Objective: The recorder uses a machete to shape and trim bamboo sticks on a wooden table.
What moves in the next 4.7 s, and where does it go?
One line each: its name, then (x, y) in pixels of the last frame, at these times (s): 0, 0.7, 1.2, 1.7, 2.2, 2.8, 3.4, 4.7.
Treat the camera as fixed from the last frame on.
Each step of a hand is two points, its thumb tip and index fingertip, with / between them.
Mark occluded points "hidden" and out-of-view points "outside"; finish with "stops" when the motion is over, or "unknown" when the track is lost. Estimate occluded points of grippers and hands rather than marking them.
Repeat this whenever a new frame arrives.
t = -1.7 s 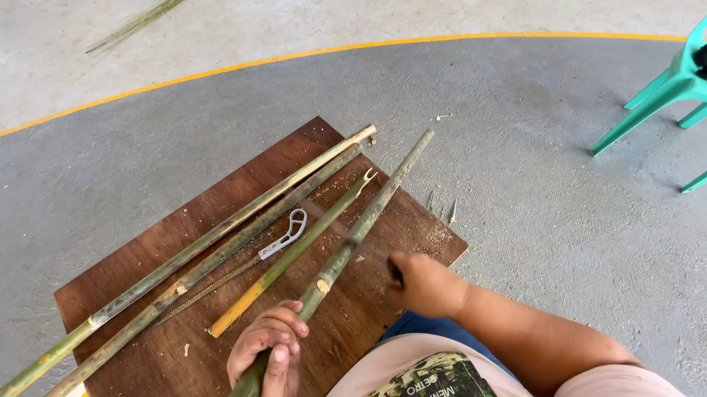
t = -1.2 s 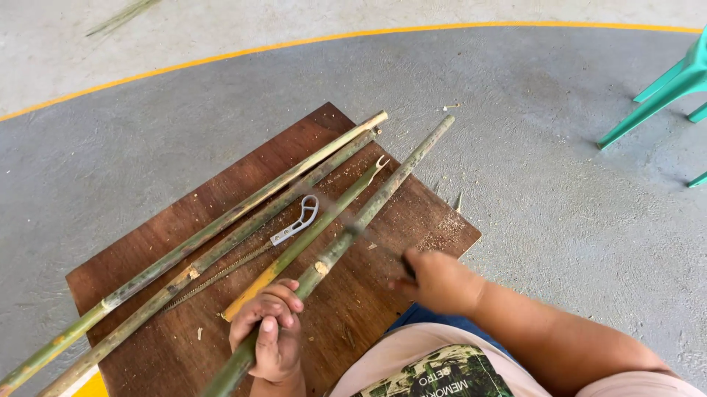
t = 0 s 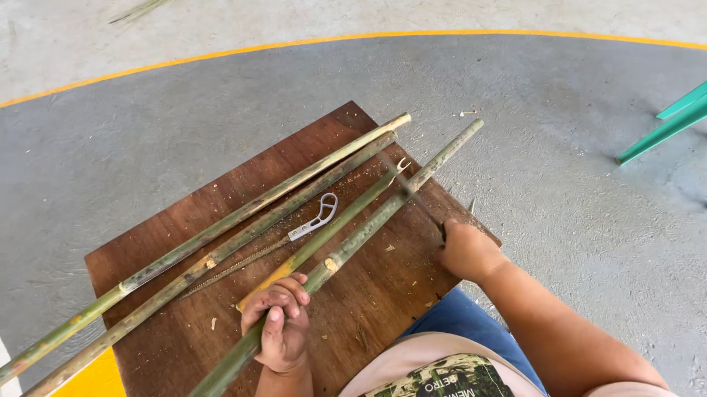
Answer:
machete with black handle: (415, 196) (342, 257) (348, 249) (383, 231) (393, 220) (414, 185) (372, 230) (394, 218)
left hand: (276, 315)/(284, 302) (264, 292)/(265, 290) (274, 298)/(270, 294) (276, 300)/(274, 297) (278, 298)/(276, 295) (289, 301)/(286, 297) (296, 311)/(290, 300) (288, 306)/(285, 299)
right hand: (439, 251)/(446, 243) (419, 294)/(416, 286) (420, 285)/(417, 273) (432, 273)/(433, 264) (436, 264)/(437, 257) (438, 238)/(436, 230) (416, 273)/(418, 263) (427, 269)/(434, 254)

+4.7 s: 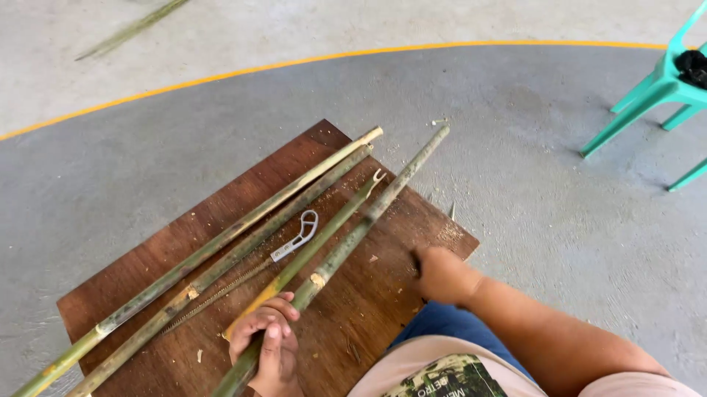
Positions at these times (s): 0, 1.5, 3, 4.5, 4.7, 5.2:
long green bamboo stick: (324, 275) (313, 270) (300, 263) (328, 247) (326, 245) (314, 252)
machete with black handle: (378, 229) (337, 260) (356, 249) (395, 194) (311, 271) (305, 271)
left hand: (275, 325)/(271, 319) (259, 319)/(259, 313) (242, 305)/(235, 300) (261, 297)/(254, 298) (260, 297)/(255, 303) (239, 309)/(232, 313)
right hand: (413, 277)/(419, 262) (405, 298)/(405, 288) (408, 284)/(412, 277) (414, 255)/(416, 246) (395, 303)/(397, 297) (382, 297)/(386, 290)

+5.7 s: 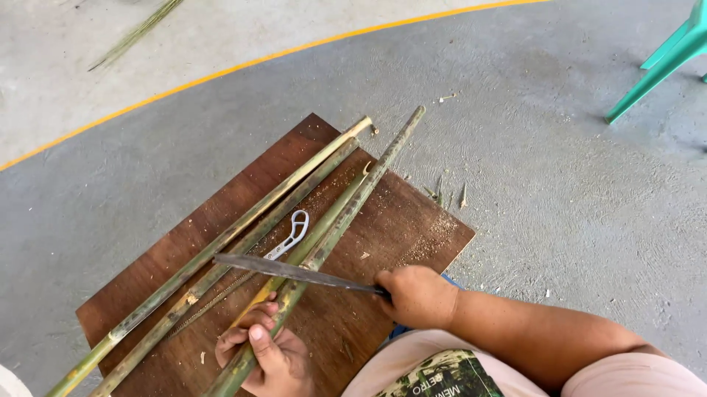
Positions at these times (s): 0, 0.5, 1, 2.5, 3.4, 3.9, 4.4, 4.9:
long green bamboo stick: (312, 264) (310, 265) (300, 267) (294, 268) (296, 270) (302, 274) (298, 273) (292, 271)
machete with black handle: (304, 275) (316, 257) (327, 240) (373, 179) (369, 182) (370, 204) (355, 214) (348, 222)
left hand: (255, 325)/(243, 326) (252, 329)/(242, 332) (236, 325)/(230, 329) (256, 335)/(220, 334) (262, 337)/(227, 336) (269, 347)/(245, 342) (265, 348)/(239, 340) (255, 340)/(229, 335)
right hand: (378, 294)/(386, 287) (386, 284)/(392, 278) (387, 266)/(390, 261) (401, 234)/(410, 237) (400, 240)/(405, 241) (398, 253)/(400, 246) (391, 261)/(394, 255) (391, 271)/(395, 263)

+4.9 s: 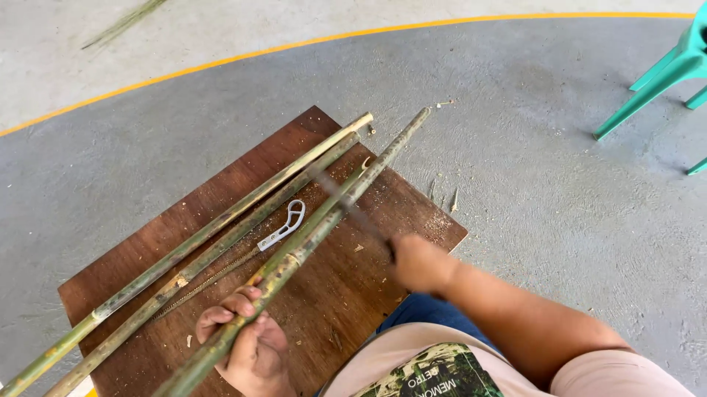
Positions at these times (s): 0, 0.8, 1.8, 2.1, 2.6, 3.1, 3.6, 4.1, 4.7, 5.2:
long green bamboo stick: (298, 255) (286, 254) (290, 259) (296, 269) (282, 267) (283, 266) (287, 263) (286, 261) stops
machete with black handle: (353, 213) (370, 189) (371, 185) (293, 268) (307, 268) (301, 267) (320, 253) (332, 246) (321, 268) (302, 273)
left hand: (257, 320)/(231, 313) (232, 311)/(215, 308) (233, 313)/(208, 323) (260, 328)/(259, 318) (237, 319)/(245, 315) (240, 314)/(245, 310) (244, 316)/(250, 310) (241, 315)/(250, 313) (239, 299)/(240, 298) (237, 300)/(236, 300)
right hand: (393, 264)/(397, 257) (397, 242)/(400, 241) (399, 240)/(403, 237) (370, 296)/(373, 286) (375, 298)/(381, 291) (371, 289)/(379, 280) (388, 280)/(393, 273) (397, 281)/(400, 274) (384, 296)/(388, 288) (366, 307)/(376, 295)

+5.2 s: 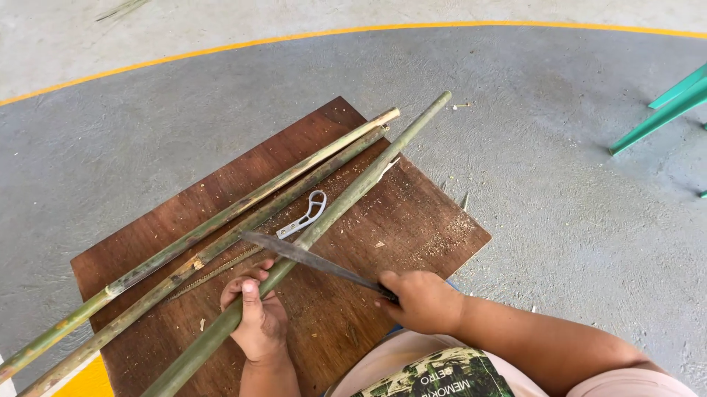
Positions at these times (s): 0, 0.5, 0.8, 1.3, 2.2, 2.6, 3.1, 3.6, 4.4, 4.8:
long green bamboo stick: (299, 247) (296, 250) (301, 248) (312, 253) (296, 247) (299, 247) (299, 249) (297, 247) (303, 247) (305, 245)
machete with black handle: (318, 262) (326, 256) (383, 189) (386, 182) (353, 215) (365, 200) (354, 224) (338, 232) (307, 214) (364, 155)
left hand: (253, 285)/(252, 284) (247, 283)/(244, 287) (245, 283)/(241, 290) (274, 295)/(260, 293) (259, 286)/(247, 283) (263, 288)/(252, 284) (264, 285)/(251, 281) (265, 286)/(251, 283) (273, 285)/(260, 283) (274, 284)/(261, 280)
right hand: (381, 302)/(391, 290) (392, 287)/(397, 275) (411, 250)/(418, 242) (416, 233)/(425, 230) (398, 264)/(404, 257) (393, 254)/(405, 251) (392, 270)/(406, 263) (395, 272)/(409, 268) (362, 258)/(370, 252) (389, 213)/(394, 211)

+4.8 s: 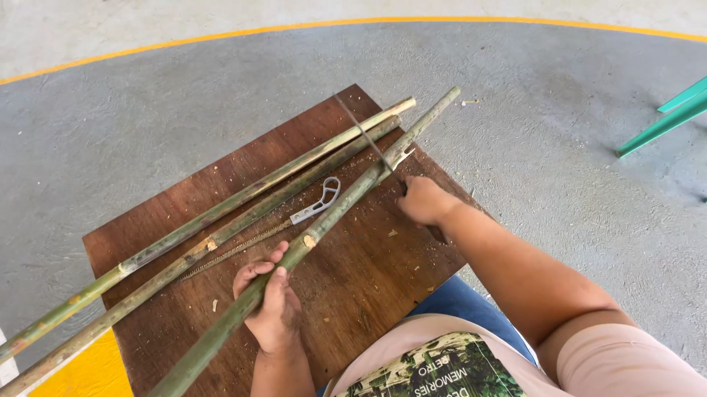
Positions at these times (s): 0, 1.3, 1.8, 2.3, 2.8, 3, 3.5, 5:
machete with black handle: (373, 146) (304, 219) (330, 184) (357, 159) (342, 156) (298, 207) (303, 219) (363, 176)
left hand: (281, 272)/(269, 267) (278, 273)/(265, 269) (280, 272)/(265, 269) (281, 272)/(265, 269) (280, 271)/(264, 268) (281, 271)/(267, 269) (275, 267)/(263, 264) (295, 272)/(279, 267)
right hand: (397, 205)/(402, 204) (370, 263)/(376, 256) (374, 245)/(380, 236) (388, 220)/(392, 219) (379, 224)/(382, 224) (367, 254)/(369, 248) (373, 265)/(374, 258) (381, 231)/(392, 224)

